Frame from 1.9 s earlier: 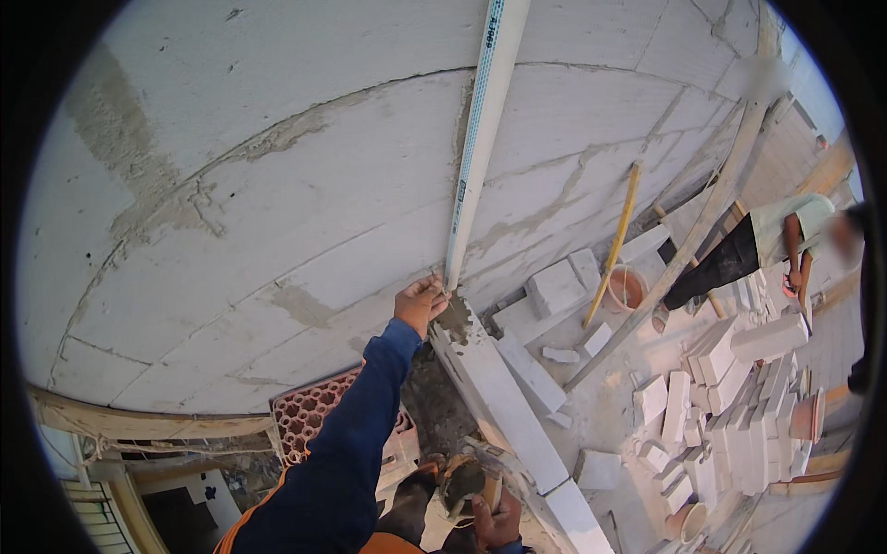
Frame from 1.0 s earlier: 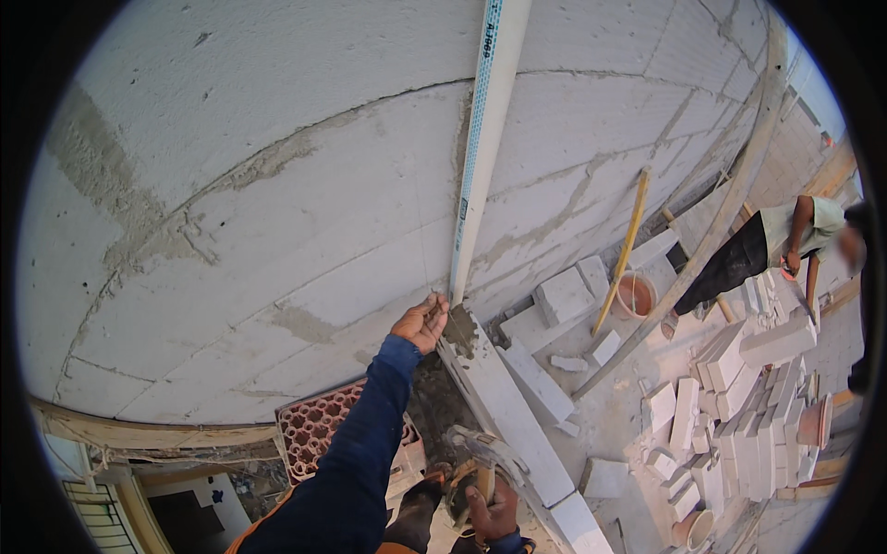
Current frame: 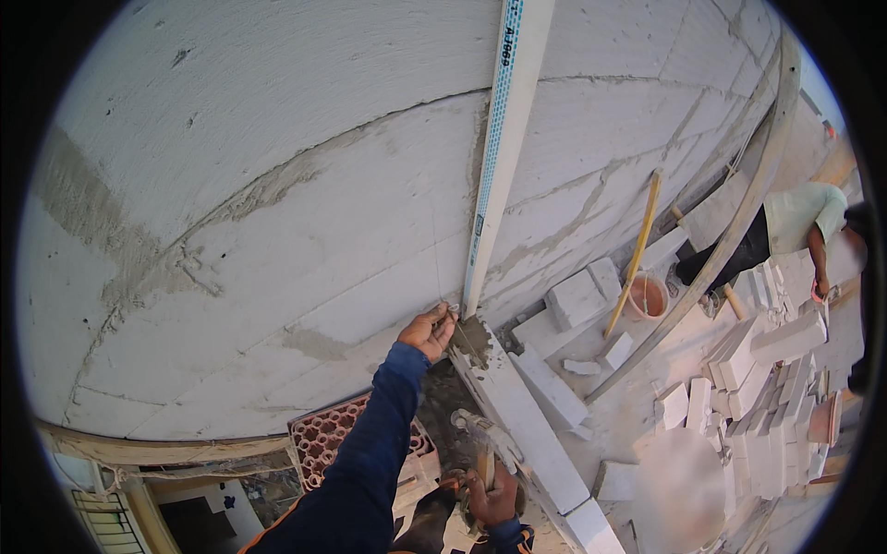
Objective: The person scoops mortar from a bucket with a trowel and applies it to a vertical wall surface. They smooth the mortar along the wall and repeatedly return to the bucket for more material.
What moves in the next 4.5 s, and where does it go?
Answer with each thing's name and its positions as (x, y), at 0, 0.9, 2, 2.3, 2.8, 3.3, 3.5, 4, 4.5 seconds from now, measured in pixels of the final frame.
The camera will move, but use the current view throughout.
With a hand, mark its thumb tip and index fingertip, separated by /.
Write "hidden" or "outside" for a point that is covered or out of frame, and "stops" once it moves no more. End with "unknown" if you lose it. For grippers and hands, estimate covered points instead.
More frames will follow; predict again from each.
claw hammer with wooden handle: (486, 452) (473, 372) (457, 358) (457, 369) (458, 363) (453, 356) (452, 354) (447, 486) outside
left hand: (439, 304)/(444, 306) (438, 304)/(442, 304) (432, 302)/(434, 298) (435, 305)/(437, 305) (434, 302)/(437, 306) (428, 298)/(434, 303) (426, 296)/(433, 300) (431, 321)/(436, 317) (537, 427)/(538, 411)
right hand: (470, 475)/(474, 467) (454, 373)/(455, 372) (441, 361)/(445, 358) (444, 372)/(449, 368) (441, 368)/(443, 367) (435, 366)/(444, 364) (436, 360)/(445, 362) (443, 507)/(452, 500) outside

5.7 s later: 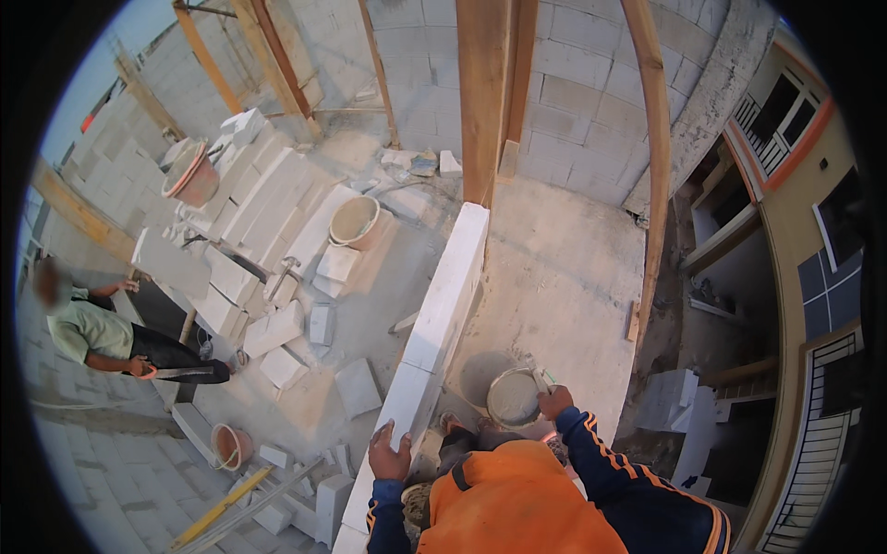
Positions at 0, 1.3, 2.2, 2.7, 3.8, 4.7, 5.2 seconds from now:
thin white string line: hidden (473, 250) (496, 199) (490, 210) (484, 215) (497, 199) (498, 205)
left hand: (406, 437)/(391, 422) (468, 197)/(466, 200) (493, 189)/(493, 192) (478, 184)/(479, 188) (459, 195)/(465, 192) (495, 192)/(496, 197) (496, 198)/(493, 203)
right hand: (538, 396)/(542, 399) (477, 263)/(484, 257) (505, 193)/(503, 195) (497, 196)/(495, 201) (501, 176)/(499, 181) (505, 186)/(503, 189) (506, 196)/(504, 201)

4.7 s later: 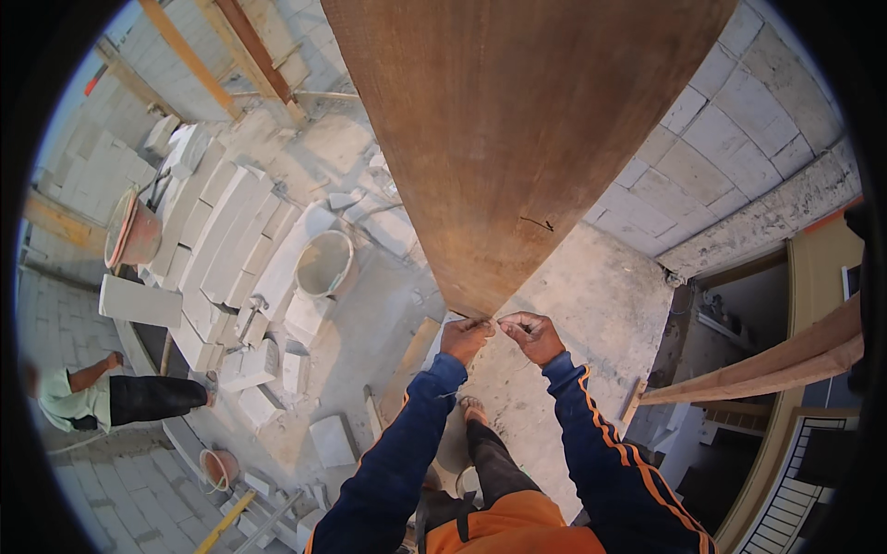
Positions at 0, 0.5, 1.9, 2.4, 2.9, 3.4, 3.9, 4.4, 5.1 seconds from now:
thin white string line: (493, 323) (495, 321) (464, 323) (478, 325) (478, 326) (471, 324) (388, 504) (394, 495) (397, 497)
left hand: (491, 324)/(491, 325) (491, 322)/(488, 323) (451, 294)/(453, 295) (445, 290)/(448, 290) (447, 294)/(449, 297) (442, 294)/(446, 298) (459, 285)/(462, 290) (470, 284)/(470, 287) (461, 287)/(451, 295)
right hand: (505, 325)/(503, 325) (506, 326)/(503, 328) (473, 321)/(456, 320) (510, 316)/(504, 308) (496, 321)/(492, 320) (489, 324)/(486, 321) (499, 309)/(497, 311) (503, 304)/(502, 309) (498, 308)/(506, 300)

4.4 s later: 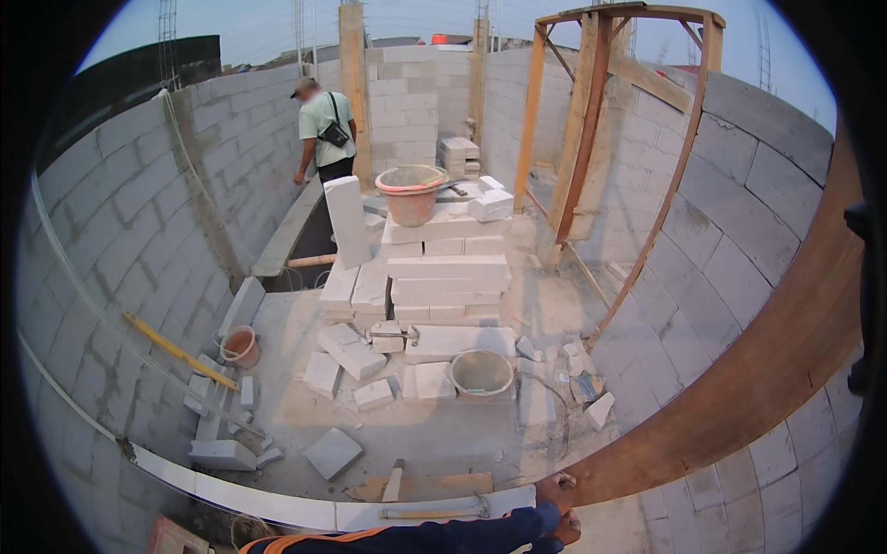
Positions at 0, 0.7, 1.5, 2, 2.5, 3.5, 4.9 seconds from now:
thin white string line: (360, 529) (355, 532) (483, 525) (499, 521) (503, 519) (557, 509) (317, 533)
left hand: (574, 480)/(570, 482) (569, 476)/(555, 476) (457, 517)/(451, 508) (454, 540)/(455, 528) (461, 537)/(460, 525) (558, 500)/(553, 501) (548, 511)/(539, 508)

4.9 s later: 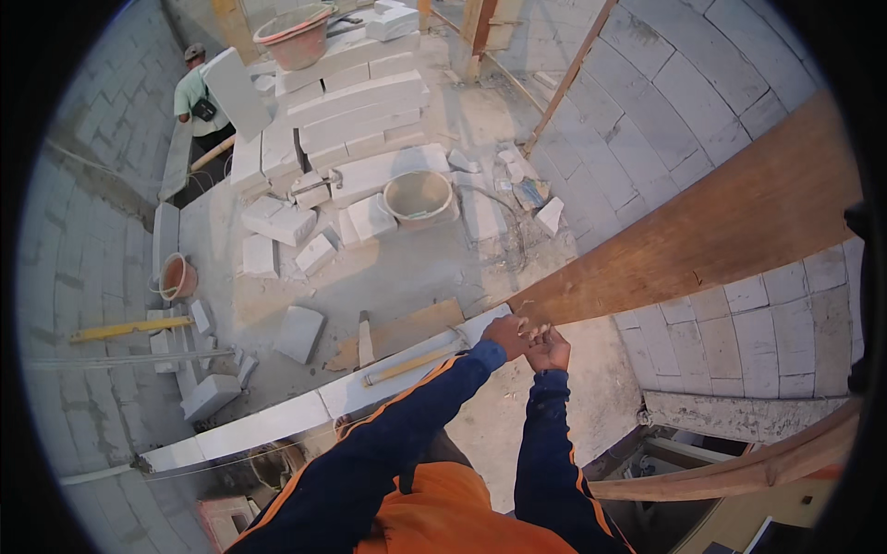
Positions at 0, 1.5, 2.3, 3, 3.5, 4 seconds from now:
thin white string line: (312, 442) hidden hidden hidden (197, 438) (197, 438)
left hand: (530, 334)/(520, 331) (346, 393)/(346, 392) (256, 539)/(260, 537) (257, 539)/(257, 537) (287, 547)/(279, 541) (295, 548)/(282, 543)
right hand: (550, 326)/(543, 322) (530, 343)/(524, 349) (272, 480)/(275, 473) (284, 478)/(283, 474) (293, 487)/(301, 481) (294, 476)/(298, 469)

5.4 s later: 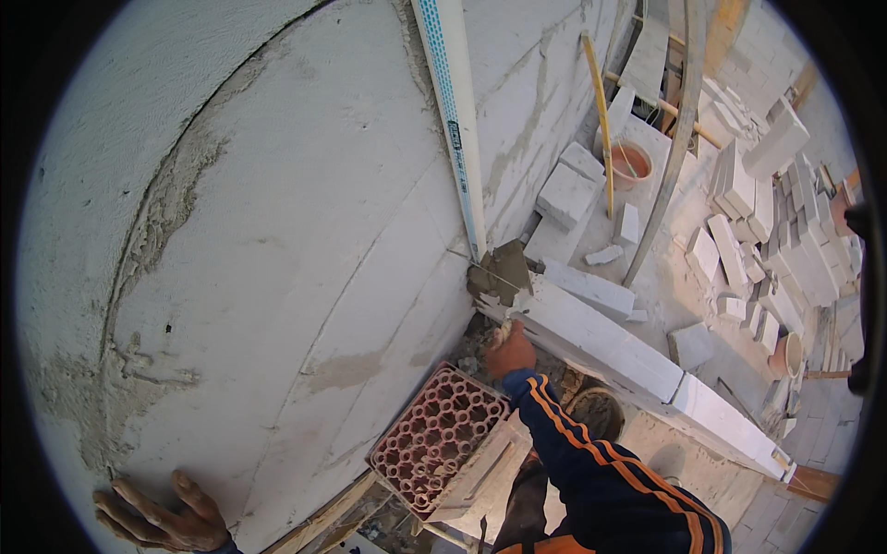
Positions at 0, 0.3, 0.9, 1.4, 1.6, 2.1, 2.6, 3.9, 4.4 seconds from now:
mortar trowel: (509, 284) (511, 299) (524, 311) (529, 324) (557, 351) (522, 316) (527, 323) (654, 515) (641, 501)
left hand: (168, 475)/(114, 477) (169, 476)/(114, 477) (169, 472)/(116, 476) (171, 470)/(115, 473) (169, 469)/(114, 470) (166, 469)/(116, 469) (173, 464)/(116, 468) (499, 530)/(494, 506) (475, 543)/(459, 524)
right hand: (498, 334)/(515, 325) (504, 333)/(505, 337) (513, 351)/(516, 356) (520, 364)/(523, 367) (539, 393)/(543, 398) (516, 353)/(523, 355) (522, 366)/(531, 364) (641, 532)/(641, 534) (635, 510)/(634, 512)

